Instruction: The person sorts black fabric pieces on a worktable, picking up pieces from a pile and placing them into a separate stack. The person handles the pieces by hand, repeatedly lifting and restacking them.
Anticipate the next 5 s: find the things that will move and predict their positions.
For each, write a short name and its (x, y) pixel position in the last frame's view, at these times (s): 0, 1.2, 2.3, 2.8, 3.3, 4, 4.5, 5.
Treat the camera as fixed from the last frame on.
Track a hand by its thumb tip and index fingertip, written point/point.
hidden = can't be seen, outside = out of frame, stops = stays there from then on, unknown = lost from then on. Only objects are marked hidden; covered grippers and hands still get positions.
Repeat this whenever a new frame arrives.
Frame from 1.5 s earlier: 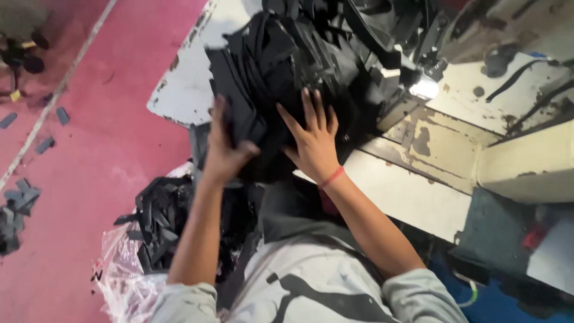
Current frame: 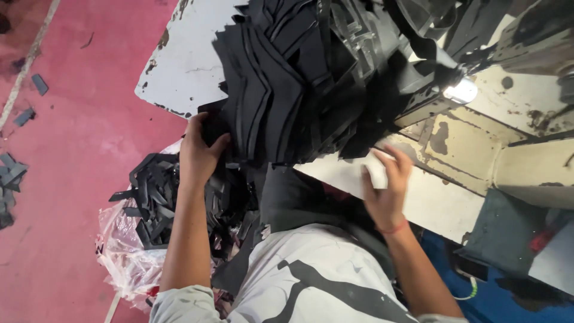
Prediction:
bundle of black fabric pieces: (251, 97) (232, 92) (239, 101) (245, 101) (245, 122) (356, 170) (408, 209) (440, 216)
left hand: (224, 136)/(205, 116) (211, 152)/(201, 120) (225, 135)/(217, 114) (253, 139)/(209, 101) (257, 158)/(204, 120) (348, 208)/(333, 153) (378, 220)/(349, 157) (398, 226)/(404, 175)
right hand: (367, 168)/(374, 152) (230, 128)/(231, 102) (274, 147)/(268, 128) (272, 157)/(278, 121) (281, 170)/(287, 135) (362, 214)/(379, 190) (417, 239)/(433, 227) (461, 225)/(470, 209)

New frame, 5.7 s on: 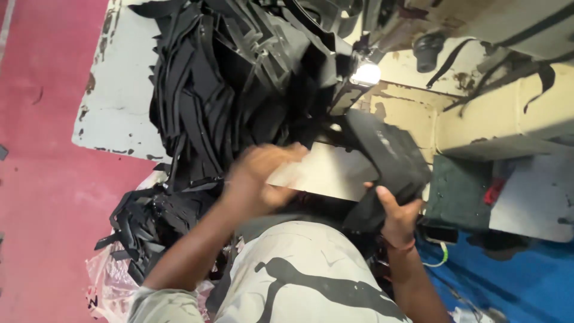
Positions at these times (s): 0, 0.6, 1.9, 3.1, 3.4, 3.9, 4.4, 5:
thick bundle of black fabric pieces: hidden hidden hidden hidden (196, 102) (196, 102) (196, 102) (179, 102)
left hand: (301, 179)/(303, 152) (187, 40)/(174, 28) (129, 37)/(102, 17) (168, 100)/(144, 75) (205, 145)/(163, 121) (207, 144)/(173, 129) (123, 111)/(94, 82) (164, 107)/(147, 66)
right hand: (376, 189)/(382, 172) (386, 189)/(398, 176) (383, 188)/(397, 176) (384, 186)/(405, 173) (383, 187)/(408, 172) (385, 186)/(405, 173) stops

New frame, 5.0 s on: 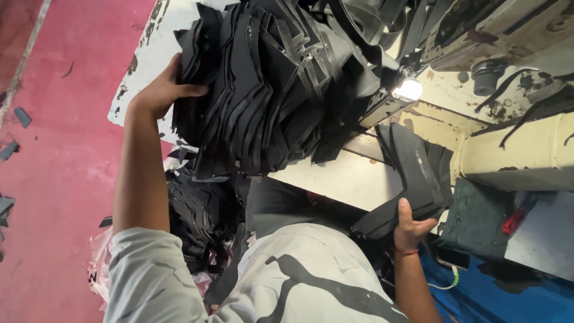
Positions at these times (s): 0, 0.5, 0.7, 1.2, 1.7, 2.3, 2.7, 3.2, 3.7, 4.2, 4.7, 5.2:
bundle of black fabric pieces: (416, 181) (416, 179) (417, 177) (415, 179) (417, 176) (418, 176) (425, 173) (373, 157) (383, 160) (442, 166) (394, 168) (461, 188)
thick bundle of black fabric pieces: (220, 90) (219, 91) (222, 96) (243, 77) (224, 69) (199, 65) (233, 76) (249, 77) (260, 88) (259, 98) (293, 116) (294, 129)
left hand: (201, 93)/(189, 51) (199, 119)/(187, 67) (220, 138)/(203, 85) (273, 128)/(225, 71) (219, 106)/(193, 71) (166, 97)/(153, 70) (217, 113)/(211, 87) (252, 119)/(235, 98) (253, 127)/(242, 103) (247, 149)/(246, 124) (271, 174)/(282, 144) (311, 197)/(293, 170)
right hand: (404, 202)/(426, 189) (405, 201)/(426, 189) (405, 199)/(424, 188) (402, 198)/(424, 185) (403, 196)/(425, 184) (404, 194)/(419, 183) (402, 189)/(430, 169) (340, 159)/(362, 143) (350, 172)/(375, 152) (378, 191)/(403, 174) (338, 200)/(356, 171) (395, 221)/(413, 202)

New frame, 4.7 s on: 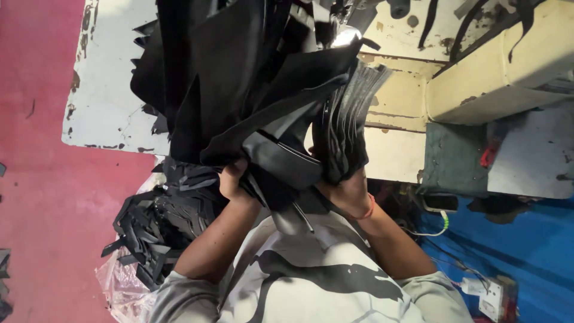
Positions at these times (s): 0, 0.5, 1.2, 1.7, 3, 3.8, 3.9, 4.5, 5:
bundle of black fabric pieces: (347, 130) (416, 133) (456, 152) (428, 148) (381, 115) stops
thick bundle of black fabric pieces: (242, 103) (246, 116) (420, 134) (410, 118) (367, 100) stops
V-shaped black fabric piece: hidden hidden hidden hidden hidden (333, 148) (333, 162) (359, 183) (367, 149)
bundle of curved black fabric pieces: hidden hidden hidden (187, 81) (187, 81) (174, 88) (173, 87) (175, 78) (154, 64)
left hand: (239, 168)/(245, 135) (284, 181)/(262, 159) (388, 203)/(397, 127) (384, 169)/(369, 110) (255, 197)/(258, 174) (193, 127)/(152, 108) (199, 127)/(160, 106) (203, 113)/(147, 78) (171, 84)/(110, 50)
right hand: (311, 177)/(320, 145) (370, 184)/(383, 161) (413, 194)/(404, 163) (406, 158)/(403, 140) (306, 185)/(306, 161) (350, 150)/(345, 140) (350, 159)/(347, 148) (402, 167)/(370, 167) (355, 165)/(389, 122)

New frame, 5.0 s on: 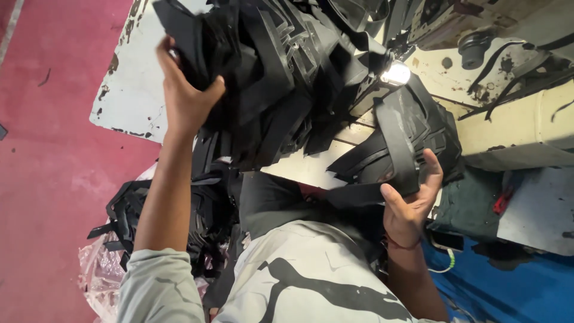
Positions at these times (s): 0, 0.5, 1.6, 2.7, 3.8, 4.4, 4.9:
V-shaped black fabric piece: (399, 175) (380, 154) (381, 154) hidden hidden hidden hidden
bundle of curved black fabric pieces: (205, 58) (203, 59) (242, 77) (378, 164) (419, 161) stops
thick bundle of black fabric pieces: hidden hidden hidden (277, 86) (277, 86) (251, 64) (235, 52)
left hand: (217, 80)/(169, 39) (218, 92)/(174, 50) (283, 130)/(242, 99) (344, 222)/(350, 152) (206, 118)/(194, 110) (246, 77)/(210, 43) (235, 73)/(191, 24)
right hand: (384, 188)/(425, 153) (381, 162)/(387, 152) (361, 164)/(360, 154) (342, 203)/(345, 176) (405, 178)/(431, 161) stops

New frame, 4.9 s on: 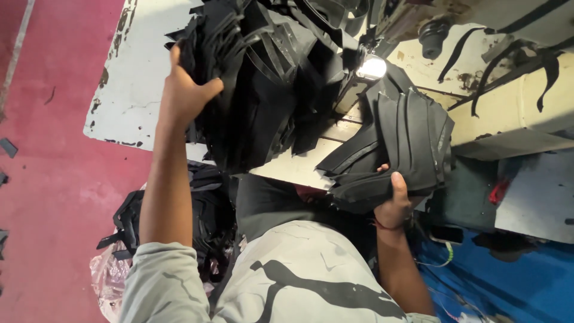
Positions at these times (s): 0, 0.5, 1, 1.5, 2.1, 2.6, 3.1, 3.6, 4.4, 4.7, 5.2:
bundle of curved black fabric pieces: (408, 160) (408, 158) (407, 158) (407, 159) (409, 157) (420, 158) (437, 169) (445, 211) (443, 158) (451, 153) (439, 133)
thick bundle of black fabric pieces: (220, 63) (227, 74) (233, 67) (213, 53) (207, 59) (165, 52) (225, 92) (417, 172) (414, 127) (426, 124) (408, 113)
left hand: (223, 82)/(178, 38) (231, 95)/(187, 36) (242, 105)/(198, 39) (223, 90)/(179, 37) (210, 85)/(162, 32) (179, 87)/(105, 28) (253, 173)/(163, 98) (384, 256)/(416, 189) (420, 183)/(439, 145) (403, 174)/(420, 143) (277, 91)/(236, 55)
right hand: (397, 177)/(420, 157) (396, 178)/(423, 159) (395, 176)/(418, 157) (392, 175)/(414, 157) (395, 173)/(418, 153) (414, 178)/(416, 162) (393, 196)/(411, 182) (392, 254)/(404, 232) (441, 157)/(486, 142) (438, 163)/(484, 151) (374, 159)/(404, 135)

